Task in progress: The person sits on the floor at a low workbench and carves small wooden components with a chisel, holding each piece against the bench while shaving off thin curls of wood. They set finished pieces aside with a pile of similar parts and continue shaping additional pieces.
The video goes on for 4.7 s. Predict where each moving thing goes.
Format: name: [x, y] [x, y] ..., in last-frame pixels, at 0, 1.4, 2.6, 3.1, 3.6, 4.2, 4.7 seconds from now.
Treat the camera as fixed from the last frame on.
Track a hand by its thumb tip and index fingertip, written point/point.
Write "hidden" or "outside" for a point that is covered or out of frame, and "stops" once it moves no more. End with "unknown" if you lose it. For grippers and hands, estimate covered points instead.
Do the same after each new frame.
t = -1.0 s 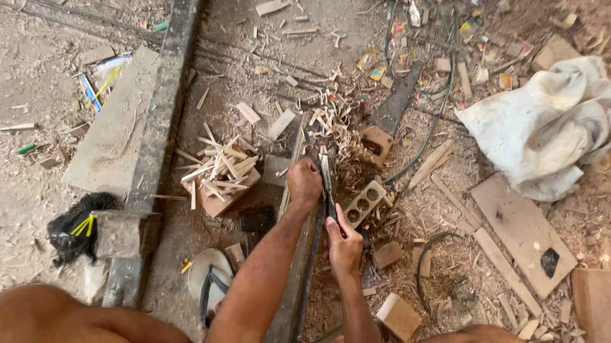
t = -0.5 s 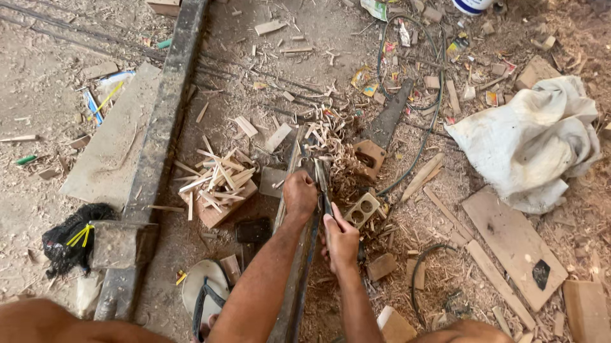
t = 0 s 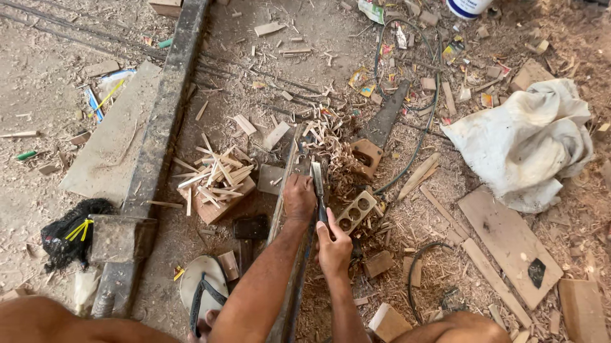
wood-handled chisel: [322, 204] [325, 203] [322, 211] [321, 209] [327, 194] [329, 198] [321, 186]
thin pale wooden peg: [313, 169] [316, 174] [315, 168] [316, 170] [318, 172] [299, 163] [235, 167]
left hand: [310, 179]/[309, 178] [311, 182]/[312, 182] [312, 182]/[312, 180] [311, 182]/[312, 180] [317, 183]/[316, 181] [296, 173]/[296, 175] [249, 168]/[244, 172]
right hand: [321, 223]/[329, 207] [323, 226]/[333, 212] [322, 238]/[331, 223] [323, 224]/[332, 209] [329, 218]/[332, 207] [331, 210]/[329, 199] [321, 197]/[321, 187]

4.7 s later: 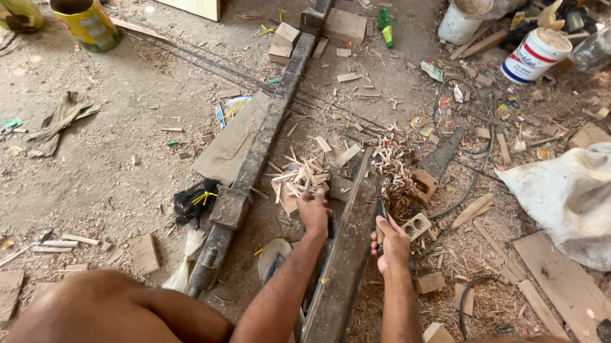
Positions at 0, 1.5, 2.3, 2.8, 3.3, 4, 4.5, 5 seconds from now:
wood-handled chisel: [380, 212] [487, 118] [426, 228] [398, 224] [374, 222] [370, 213] [372, 205] [368, 203]
short brown wooden stick: hidden hidden hidden hidden [325, 207] [347, 123] [362, 106] [334, 54]
right hand: [380, 220]/[379, 213] [490, 112]/[480, 117] [448, 238]/[425, 224] [408, 234]/[404, 229] [388, 237]/[379, 233] [388, 209]/[375, 199] [389, 198]/[368, 192] [383, 193]/[366, 190]

